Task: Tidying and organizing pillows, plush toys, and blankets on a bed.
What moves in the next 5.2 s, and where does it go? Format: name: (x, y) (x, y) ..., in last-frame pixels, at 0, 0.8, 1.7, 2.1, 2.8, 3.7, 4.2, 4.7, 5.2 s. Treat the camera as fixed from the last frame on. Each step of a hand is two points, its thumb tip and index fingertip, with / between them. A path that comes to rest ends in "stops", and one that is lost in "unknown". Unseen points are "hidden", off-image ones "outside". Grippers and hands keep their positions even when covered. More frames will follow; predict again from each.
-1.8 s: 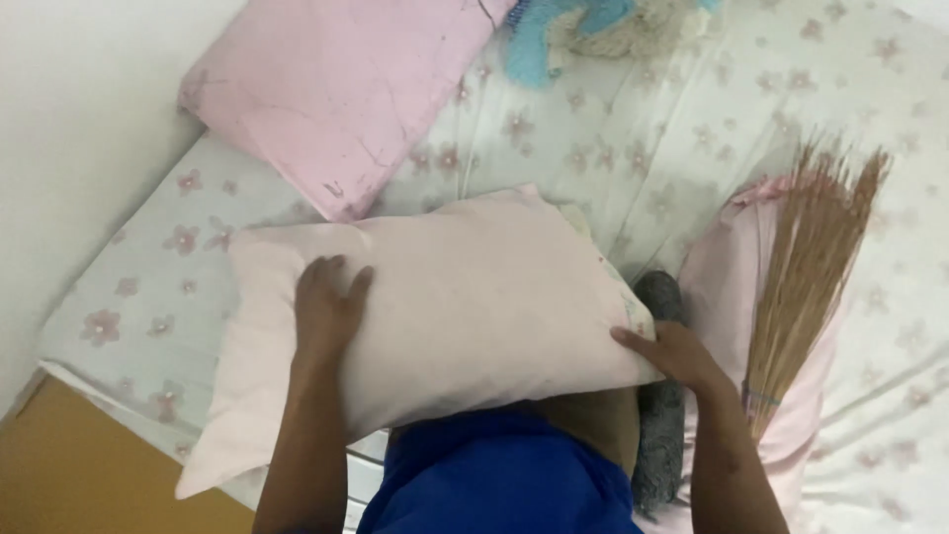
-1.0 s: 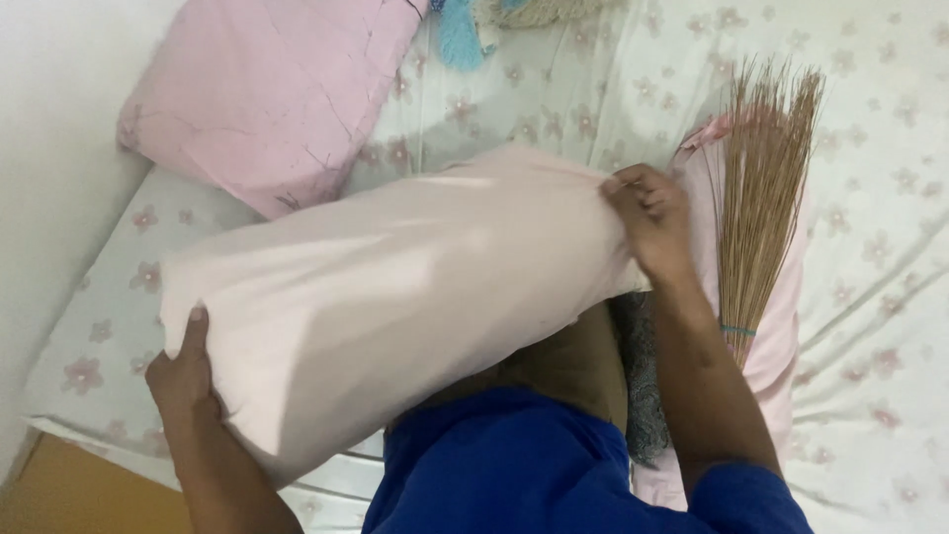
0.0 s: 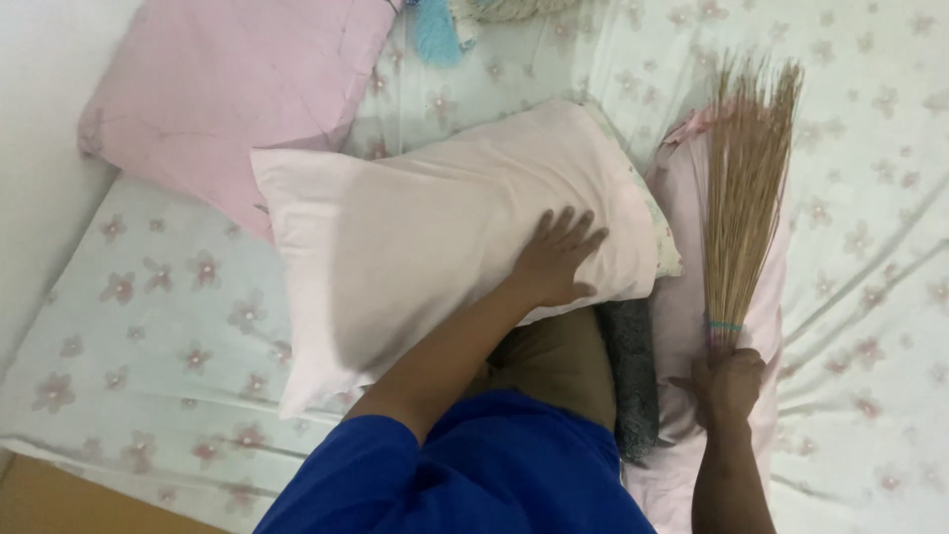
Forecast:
pale pink pillow: (460, 237) (464, 243) (469, 245) (466, 257) (462, 257) (526, 205) (570, 232) (565, 241) (555, 238)
stick hand broom: (741, 223) (452, 179) (635, 194) (607, 191) (622, 204) (725, 326) (854, 326) (599, 194) (826, 204)
left hand: (592, 286)/(595, 227) (426, 300)/(346, 269) (525, 311)/(502, 250) (449, 310)/(406, 263) (291, 325)/(282, 285) (321, 165)/(318, 144) (522, 292)/(501, 241) (527, 350)/(544, 304) (508, 311)/(480, 255)
right hand: (686, 365)/(739, 357) (552, 334)/(543, 276) (657, 352)/(676, 302) (613, 343)/(641, 295) (646, 357)/(665, 310) (661, 371)/(702, 352) (727, 368)/(790, 367) (641, 324)/(649, 281) (777, 319)/(809, 296)

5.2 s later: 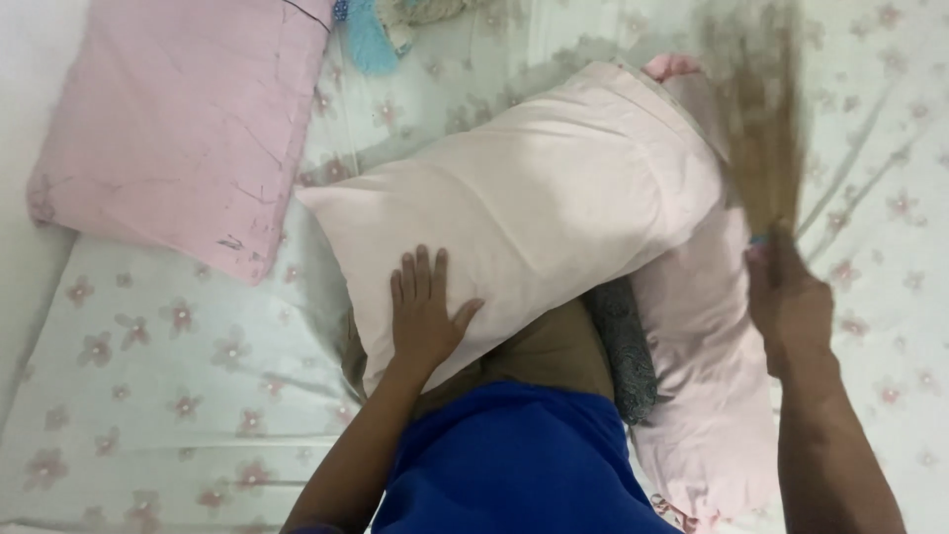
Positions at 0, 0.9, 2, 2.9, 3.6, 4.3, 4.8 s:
pale pink pillow: (512, 223) (505, 237) (506, 220) (509, 230) (440, 256) (435, 246) (445, 210)
stick hand broom: (764, 141) (513, 182) (722, 145) (752, 194) (737, 205) stops
left hand: (479, 303)/(440, 254) (477, 300)/(437, 252) (475, 301)/(438, 253) (390, 274)/(330, 282) (280, 205)/(238, 189) (604, 344)/(588, 344) (345, 173)/(299, 160)
right hand: (741, 263)/(767, 234) (641, 308)/(653, 261) (709, 270)/(739, 231) (713, 242)/(769, 233) (619, 348)/(615, 355) (614, 175)/(630, 183) (591, 145)/(616, 136)

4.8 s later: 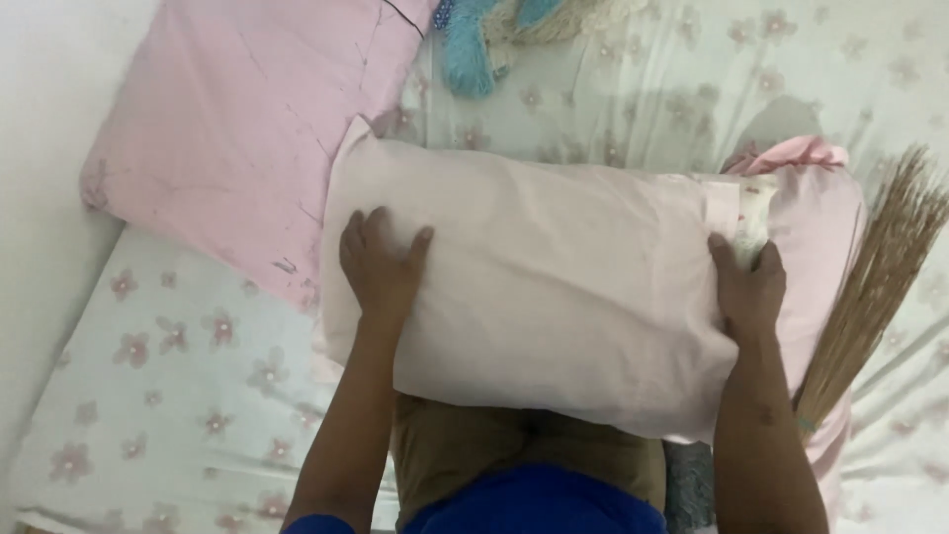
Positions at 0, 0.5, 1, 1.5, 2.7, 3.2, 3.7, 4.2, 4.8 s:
pale pink pillow: (534, 289) (533, 139) (551, 117) (530, 122) (498, 214) (538, 327) (527, 334) (526, 388) (528, 404)
pink pillow with dark piping: (245, 126) (245, 126) (245, 126) (245, 126) (294, 96) (206, 253) (180, 275) (180, 275) (205, 242)
left hand: (436, 237)/(390, 215) (490, 149)/(458, 124) (483, 155)/(464, 122) (470, 146)/(451, 116) (258, 166)/(256, 181) (141, 393)/(136, 403) (300, 339)/(301, 343) (309, 376)/(296, 369) (104, 311)/(143, 281)
right hand: (713, 243)/(742, 233) (631, 183)/(670, 177) (618, 180)/(659, 170) (609, 183)/(646, 178) (602, 277)/(595, 268) (625, 372)/(614, 353) (700, 406)/(706, 410) (739, 416)/(752, 417) (649, 401)/(687, 396)

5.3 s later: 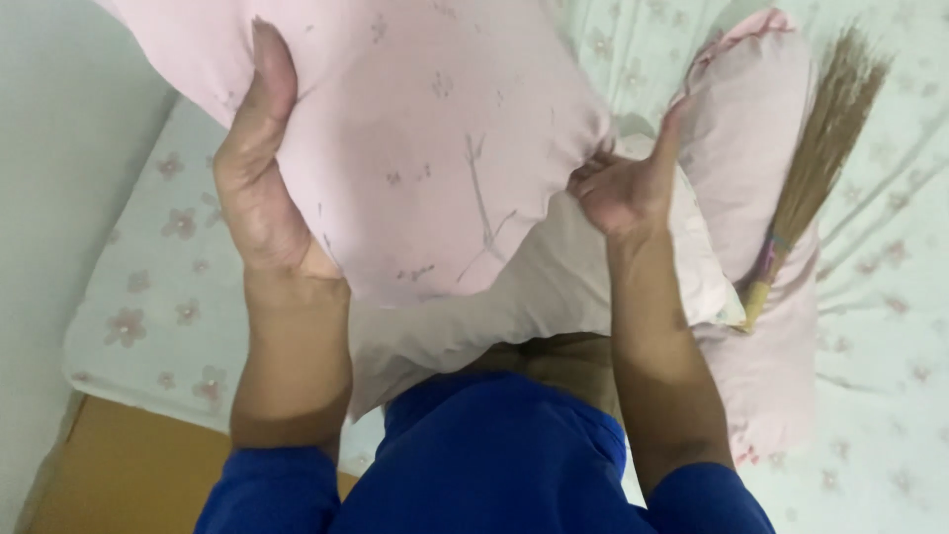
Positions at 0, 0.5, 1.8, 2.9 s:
pale pink pillow: (556, 282) (556, 282) outside hidden
pink pillow with dark piping: (400, 111) (541, 214) (332, 140) (185, 205)
left hand: (262, 59)/(332, 28) (362, 227)/(360, 230) (219, 339)/(165, 330) (151, 276)/(68, 306)
right hand: (684, 116)/(592, 148) (717, 297)/(710, 310) (469, 33)/(478, 28) (383, 202)/(404, 166)

